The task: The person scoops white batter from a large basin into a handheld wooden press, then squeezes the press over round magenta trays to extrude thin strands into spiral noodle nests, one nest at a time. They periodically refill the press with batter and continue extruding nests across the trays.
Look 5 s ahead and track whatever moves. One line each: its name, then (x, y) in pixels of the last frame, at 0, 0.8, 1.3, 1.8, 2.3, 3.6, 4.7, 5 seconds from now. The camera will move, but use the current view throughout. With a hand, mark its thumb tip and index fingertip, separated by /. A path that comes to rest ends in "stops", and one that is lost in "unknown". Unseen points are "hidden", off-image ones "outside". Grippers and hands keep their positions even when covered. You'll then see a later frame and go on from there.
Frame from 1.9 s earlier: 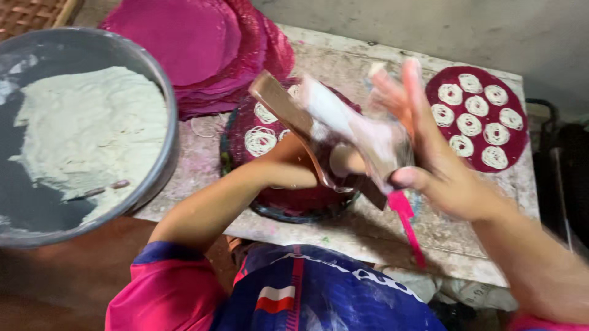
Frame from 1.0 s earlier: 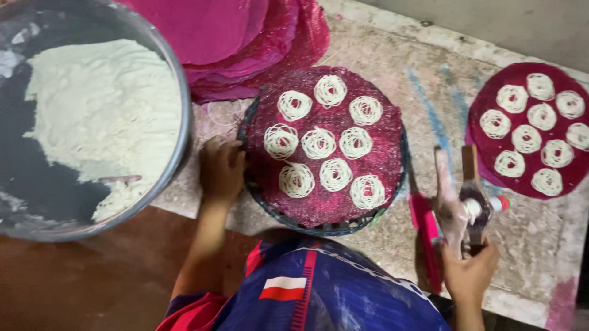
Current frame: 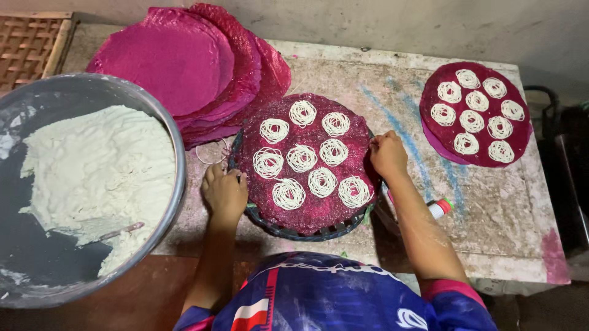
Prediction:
wooden noodle press: (425, 211) (425, 211) (425, 211) (425, 211) (425, 211) (437, 230) (440, 208) (406, 180)
dark red mesh mat with ten noodle nests: (307, 163) (310, 162) (338, 154) (495, 178) stops
round magenta mesh mat: (156, 66) (156, 66) (156, 66) (156, 66) (156, 66) (167, 67) (308, 150) (308, 156)
left hand: (245, 176)/(237, 172) (250, 164)/(243, 163) (274, 132)/(272, 131) (441, 133)/(438, 131) (371, 129)/(373, 121) (207, 80)/(204, 75) (329, 209)/(344, 193) (325, 195)/(330, 177)
right hand: (369, 144)/(371, 141) (365, 141)/(365, 138) (392, 138)/(390, 135) (561, 186)/(560, 181) (463, 241)/(480, 222) (405, 221)/(429, 196) (412, 242)/(432, 224) (407, 226)/(398, 213)

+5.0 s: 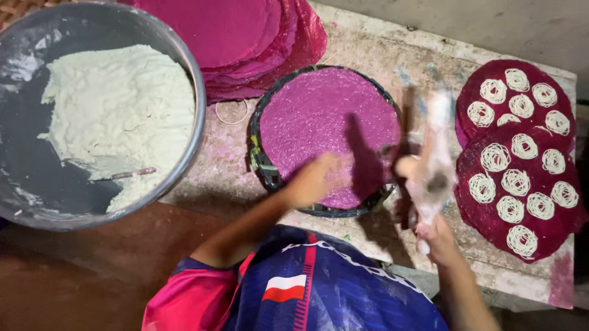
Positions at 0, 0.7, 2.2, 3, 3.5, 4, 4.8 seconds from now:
wooden noodle press: (429, 177) (368, 165) (351, 135) (320, 119) (315, 118) (324, 109) (332, 107)
left hand: (339, 178)/(347, 160) (288, 121)/(301, 102) (297, 124)/(314, 131) (223, 70)/(247, 79) (220, 68)/(245, 77) (256, 71)/(284, 77) (237, 52)/(265, 54)
right hand: (416, 224)/(409, 209) (401, 174)/(386, 202) (380, 159)/(373, 166) (344, 126)/(350, 156) (338, 124)/(345, 149) (349, 114)/(353, 135) (355, 105)/(355, 136)

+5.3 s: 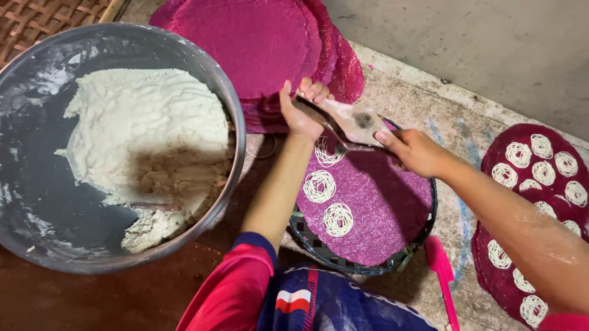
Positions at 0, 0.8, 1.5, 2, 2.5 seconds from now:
wooden noodle press: (352, 124) (357, 120) (375, 164) (377, 155) (383, 148)
left hand: (284, 77)/(300, 92) (324, 107)/(338, 110) (305, 101)/(322, 121) (315, 102)/(325, 120) (322, 96)/(334, 109)
right hand: (377, 136)/(386, 157) (384, 134)/(384, 148) (404, 173)/(404, 204) (403, 171)/(407, 182) (406, 167)/(413, 177)

